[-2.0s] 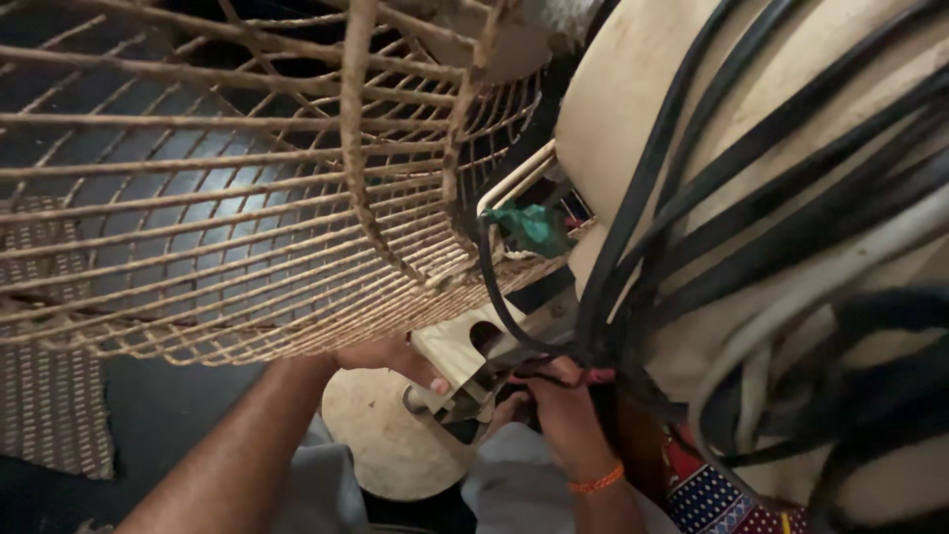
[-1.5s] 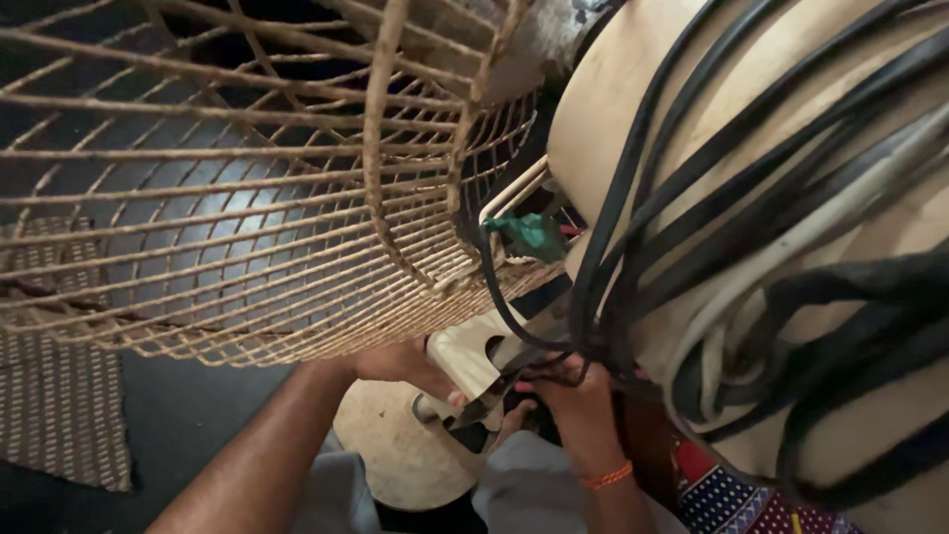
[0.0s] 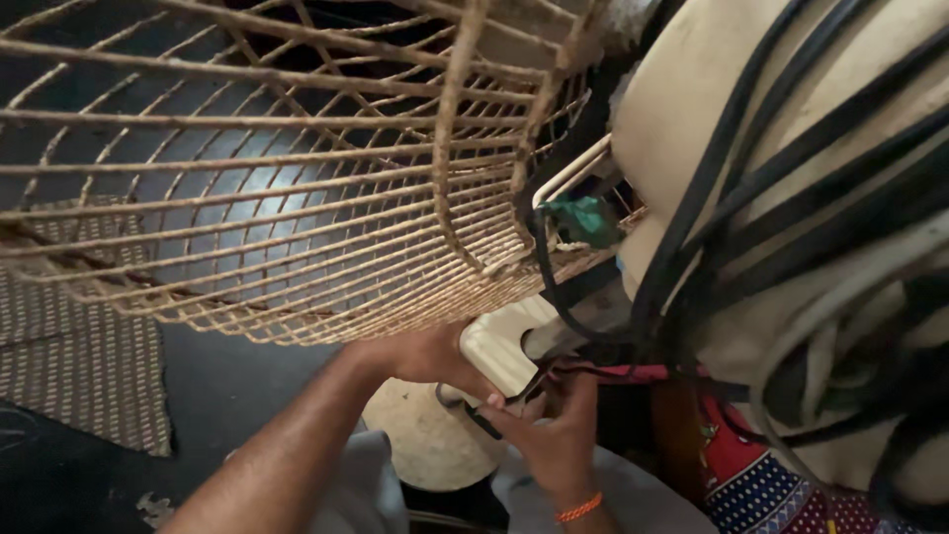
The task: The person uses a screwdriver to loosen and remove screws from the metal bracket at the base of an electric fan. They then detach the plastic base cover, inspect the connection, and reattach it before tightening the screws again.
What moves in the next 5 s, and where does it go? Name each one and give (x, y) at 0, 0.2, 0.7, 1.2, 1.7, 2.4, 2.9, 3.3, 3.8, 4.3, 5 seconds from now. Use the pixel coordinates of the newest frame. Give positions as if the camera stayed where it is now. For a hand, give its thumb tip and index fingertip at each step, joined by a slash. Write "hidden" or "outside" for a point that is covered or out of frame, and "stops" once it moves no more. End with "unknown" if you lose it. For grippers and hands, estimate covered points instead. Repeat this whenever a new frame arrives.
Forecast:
cream plastic cover: (501, 344) (503, 343) (490, 335) (488, 332) (495, 338) (484, 320) (502, 320) (513, 310) (525, 335) (522, 336) (519, 340)
dark metal bracket plate: (526, 392) (526, 391) (514, 381) (510, 379) (520, 383) (511, 359) (535, 352) (552, 338) (551, 350) (558, 355) (556, 361)
left hand: (495, 405)/(519, 322) (495, 405)/(519, 338) (480, 387)/(515, 311) (473, 378)/(501, 312) (484, 394)/(513, 309) (482, 379)/(497, 308) (525, 394)/(492, 264) (542, 369)/(489, 266) (552, 382)/(505, 291) (547, 386)/(494, 290) (541, 389)/(497, 288)
right hand: (488, 406)/(543, 359) (490, 403)/(537, 354) (480, 398)/(524, 351) (478, 400)/(528, 354) (475, 399)/(531, 355) (469, 390)/(526, 337) (493, 383)/(555, 325) (550, 358)/(569, 342) (545, 355)/(544, 353) (546, 369)/(561, 360) (550, 379)/(560, 369)

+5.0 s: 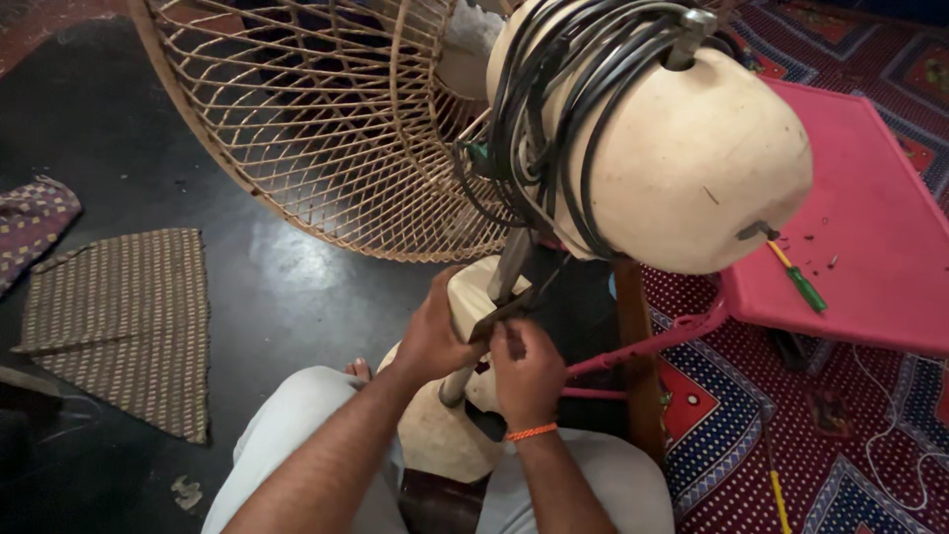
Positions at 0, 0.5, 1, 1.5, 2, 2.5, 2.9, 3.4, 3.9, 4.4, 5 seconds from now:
right hand: (497, 327)/(505, 322) (499, 328)/(509, 320) (499, 331)/(510, 322) (498, 332)/(508, 323) (491, 328)/(503, 327) (493, 327)/(504, 327) (491, 330)/(501, 319) (491, 328)/(501, 321) (500, 338)/(515, 329) (486, 339)/(478, 351) (483, 344)/(478, 352)

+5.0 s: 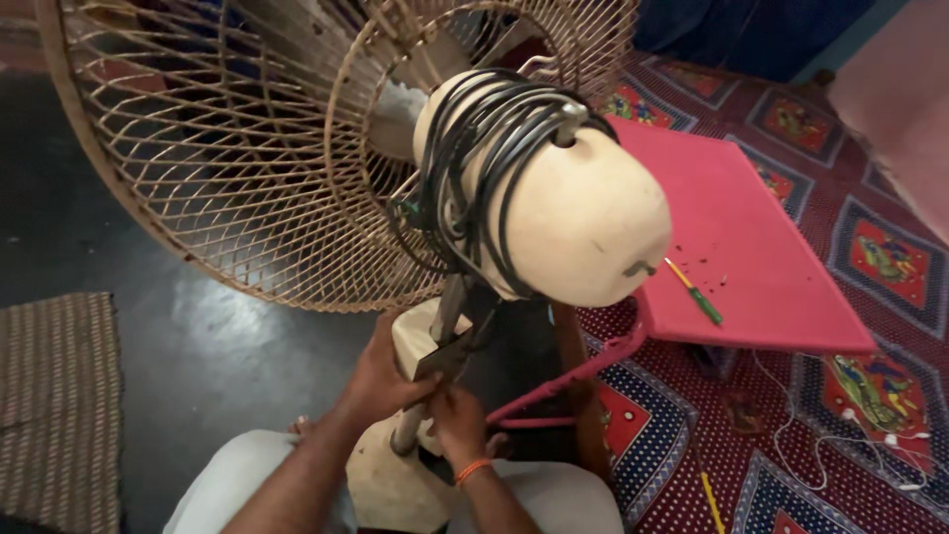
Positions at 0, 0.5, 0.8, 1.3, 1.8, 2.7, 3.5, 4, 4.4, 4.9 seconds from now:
cream pedestal fan: (482, 175) (482, 175) (482, 175) (482, 175) (482, 175) (482, 175) (481, 188) (476, 193) (477, 193) (463, 185)
left hand: (438, 375)/(405, 307) (438, 378)/(408, 309) (440, 379)/(408, 312) (440, 381)/(408, 311) (440, 379)/(404, 307) (438, 378)/(404, 310) (441, 385)/(408, 307) (424, 359)/(425, 305) (419, 354)/(435, 305) (417, 337)/(403, 298)
right hand: (433, 387)/(428, 395) (433, 396)/(436, 394) (439, 391)/(429, 405) (436, 395)/(432, 405) (434, 398)/(440, 395) (433, 401)/(441, 398) (405, 408)/(452, 364) stops

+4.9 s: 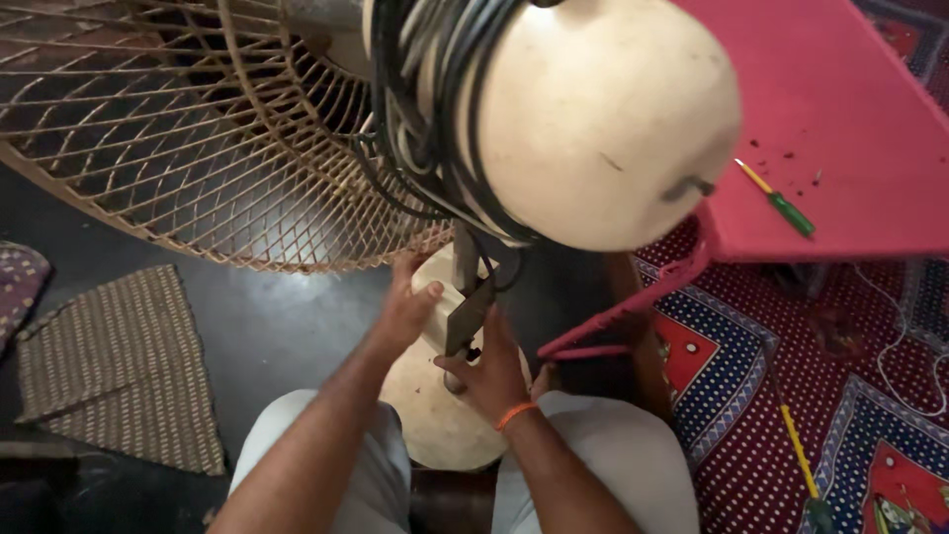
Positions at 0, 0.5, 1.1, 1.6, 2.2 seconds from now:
cream pedestal fan: (452, 92) (429, 86) (432, 78) (435, 83) (393, 105)
cream plastic cover: (439, 291) (456, 275) (458, 275) (456, 274) (438, 286)
dark metal bracket plate: (469, 317) (472, 307) (476, 306) (473, 307) (447, 321)
left hand: (438, 282)/(424, 238) (499, 320)/(448, 242) (490, 307)/(451, 246) (493, 310)/(441, 243) (462, 325)/(446, 263)
right hand: (437, 362)/(482, 300) (445, 341)/(484, 315) (446, 339)/(490, 288) (442, 340)/(484, 297) (461, 333)/(466, 288)

